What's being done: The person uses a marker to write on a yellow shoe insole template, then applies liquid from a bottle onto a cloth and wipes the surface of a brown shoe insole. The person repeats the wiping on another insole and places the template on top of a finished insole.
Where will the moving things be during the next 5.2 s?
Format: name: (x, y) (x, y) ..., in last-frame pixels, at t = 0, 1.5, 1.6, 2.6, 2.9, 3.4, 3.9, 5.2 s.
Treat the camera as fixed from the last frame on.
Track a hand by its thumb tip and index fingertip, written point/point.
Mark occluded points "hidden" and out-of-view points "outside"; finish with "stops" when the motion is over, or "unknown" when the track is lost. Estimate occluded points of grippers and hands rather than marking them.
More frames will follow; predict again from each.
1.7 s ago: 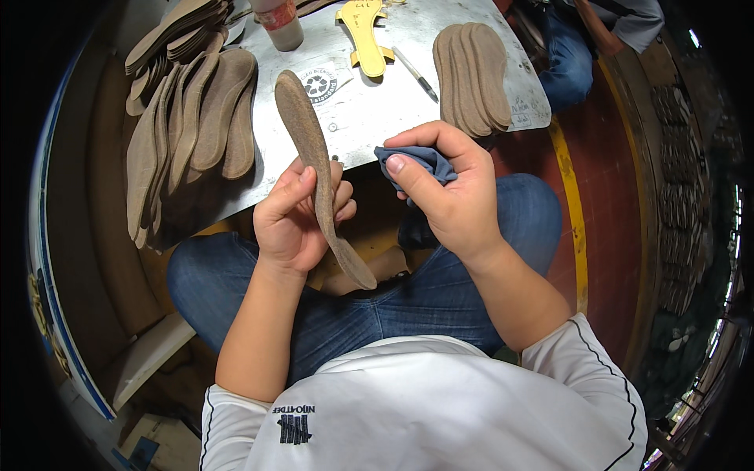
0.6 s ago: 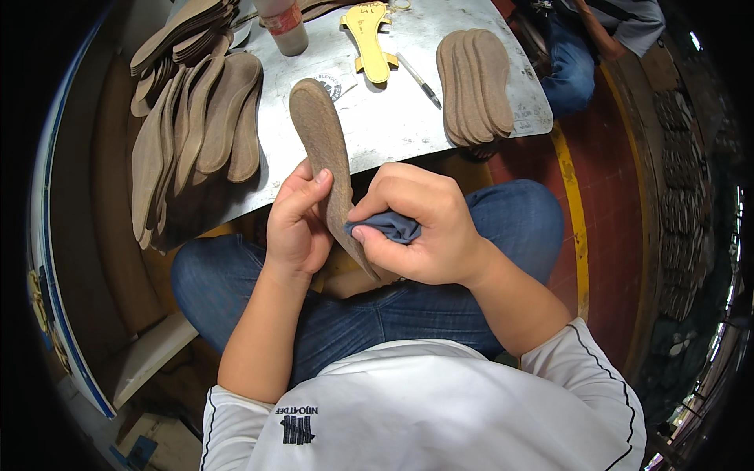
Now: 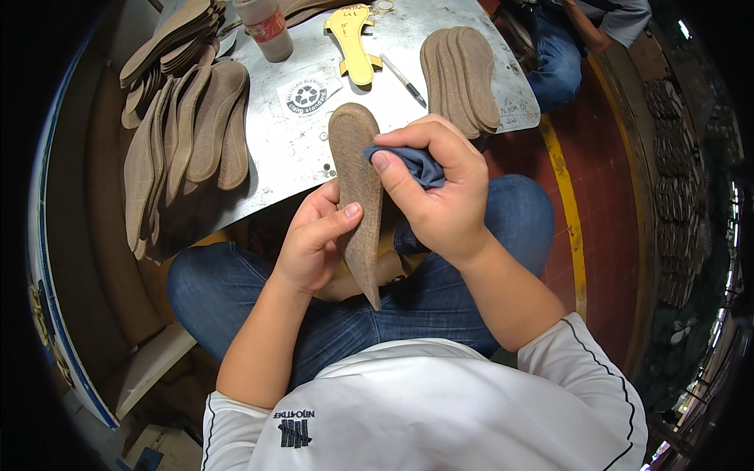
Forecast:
brown shoe insole: (359, 198) (307, 160) (303, 158) (283, 136) (277, 146) (316, 176) (299, 179) (320, 175)
blue cloth: (410, 165) (415, 169) (414, 169) (416, 150) (408, 150) (416, 135) (608, 59) outside
plastic squeeze bottle with red label: (266, 26) (266, 26) (266, 26) (266, 26) (266, 26) (266, 26) (266, 26) outside
left hand: (356, 204)/(372, 181) (283, 162)/(298, 152) (279, 162)/(294, 152) (224, 157)/(292, 137) (231, 155)/(277, 141) (310, 169)/(310, 149) (287, 171)/(290, 152) (309, 183)/(323, 170)
right hand: (380, 160)/(385, 145) (407, 127)/(401, 125) (406, 129)/(400, 127) (433, 116)/(404, 119) (415, 123)/(397, 122) (419, 112)/(418, 103) (623, 58)/(653, 28) (266, 12)/outside

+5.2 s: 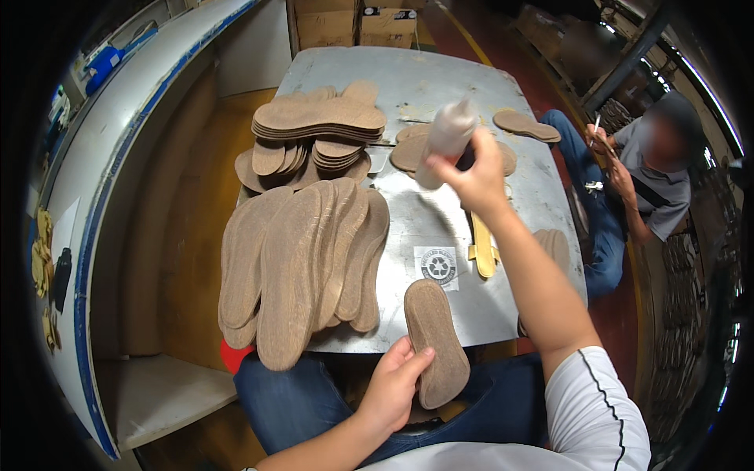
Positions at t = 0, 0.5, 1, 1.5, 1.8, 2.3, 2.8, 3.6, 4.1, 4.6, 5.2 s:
brown shoe insole: (436, 341) (425, 336) (425, 338) (414, 328) (408, 329) (424, 260) (405, 266) (419, 297) (405, 275) (403, 272) (404, 287)
blue cloth: (465, 157) (455, 134) (446, 115) (438, 99) stops
plastic squeeze bottle with red label: (445, 145) (430, 72) (423, 72) stops
yellow insole template: (482, 239) (482, 239) (482, 239) (482, 239) (482, 239) (482, 239) (460, 242) (486, 273) (449, 259) (462, 266) (429, 284)
left hand: (429, 348)/(435, 335) (420, 353)/(425, 340) (416, 355)/(421, 348) (404, 337)/(414, 318) (399, 325)/(404, 317) (404, 276)/(362, 212) (331, 309)/(370, 240) (398, 242)/(431, 227) (370, 243)/(432, 230) (372, 232)/(416, 219) (373, 232)/(429, 211)
right hand: (430, 163)/(453, 141) (418, 75)/(437, 71) (417, 72)/(446, 72) (455, 123)/(469, 96) (467, 252)/(490, 227) (472, 238)/(485, 209) (434, 288)/(440, 261) (458, 336)/(484, 274) (434, 328)/(454, 275) (443, 335)/(471, 273) (431, 357)/(434, 300)

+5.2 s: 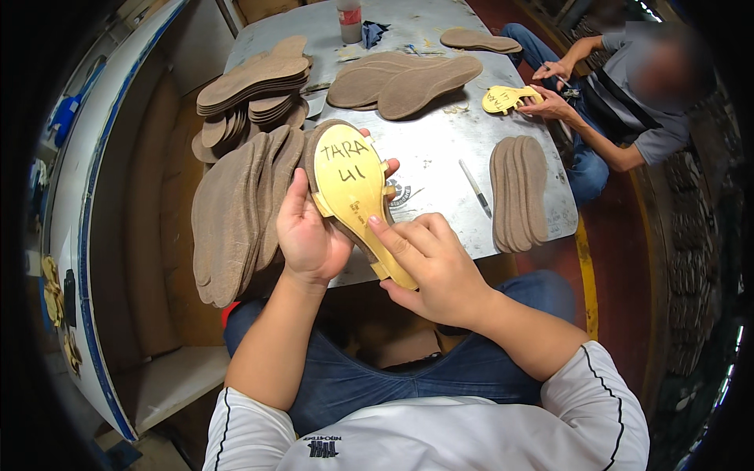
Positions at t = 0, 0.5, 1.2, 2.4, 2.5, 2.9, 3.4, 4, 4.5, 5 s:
brown shoe insole: (342, 212) (347, 210) (347, 208) (360, 203) (359, 203) (368, 209) (371, 212) (363, 211) (357, 214) (365, 220)
yellow insole template: (360, 203) (355, 203) (353, 202) (356, 198) (355, 198) (363, 206) (368, 210) (359, 210) (354, 213) (363, 219)
marker pen with black grip: (476, 188) (476, 188) (476, 188) (476, 188) (476, 188) (476, 188) (450, 181) (455, 187) (410, 225) (408, 234)
left hand: (298, 165)/(354, 132) (291, 166)/(348, 130) (273, 169)/(347, 132) (358, 194)/(359, 144) (354, 191)/(355, 143) (350, 192)/(350, 147) (352, 200)/(354, 148) (338, 183)/(342, 141) (328, 175)/(337, 144) (341, 181)/(352, 150)
right hand: (393, 284)/(371, 218) (390, 289)/(365, 225) (388, 288)/(364, 227) (388, 282)/(366, 225) (385, 282)/(365, 225) (462, 186)/(473, 150) (457, 195)/(445, 175) (431, 187)/(436, 193) (388, 269)/(380, 255) (387, 255)/(382, 254)

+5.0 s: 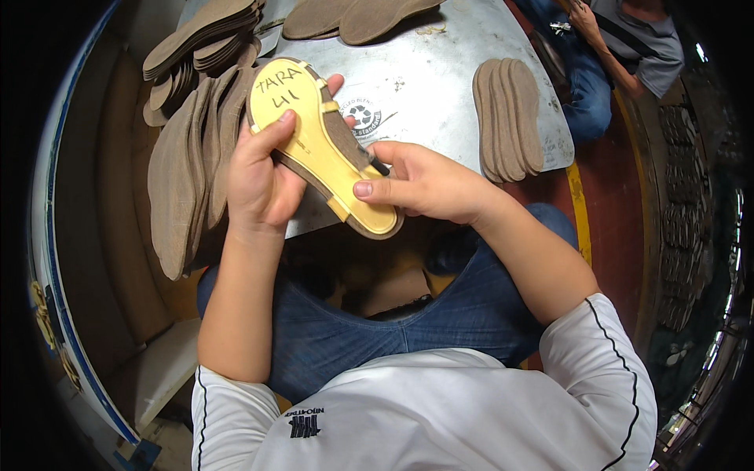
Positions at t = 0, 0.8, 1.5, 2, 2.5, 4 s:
brown shoe insole: (325, 152) (353, 158) (375, 168) (398, 171) (392, 174) (376, 168)
yellow insole template: (316, 150) (343, 155) (375, 170) (400, 176) (393, 180) (367, 167)
marker pen with black grip: (377, 164) (405, 139) (570, 59) (538, 86) (527, 85) (629, 101)
left hand: (292, 110)/(305, 76) (343, 142)/(349, 84) (386, 186)/(390, 113) (405, 196)/(407, 142) (400, 186)/(394, 140) (369, 162)/(371, 118)
right hand: (352, 190)/(350, 190) (357, 187)/(353, 177) (422, 110)/(403, 84) (408, 127)/(407, 117) (404, 125)/(399, 115) (508, 52)/(439, 74)

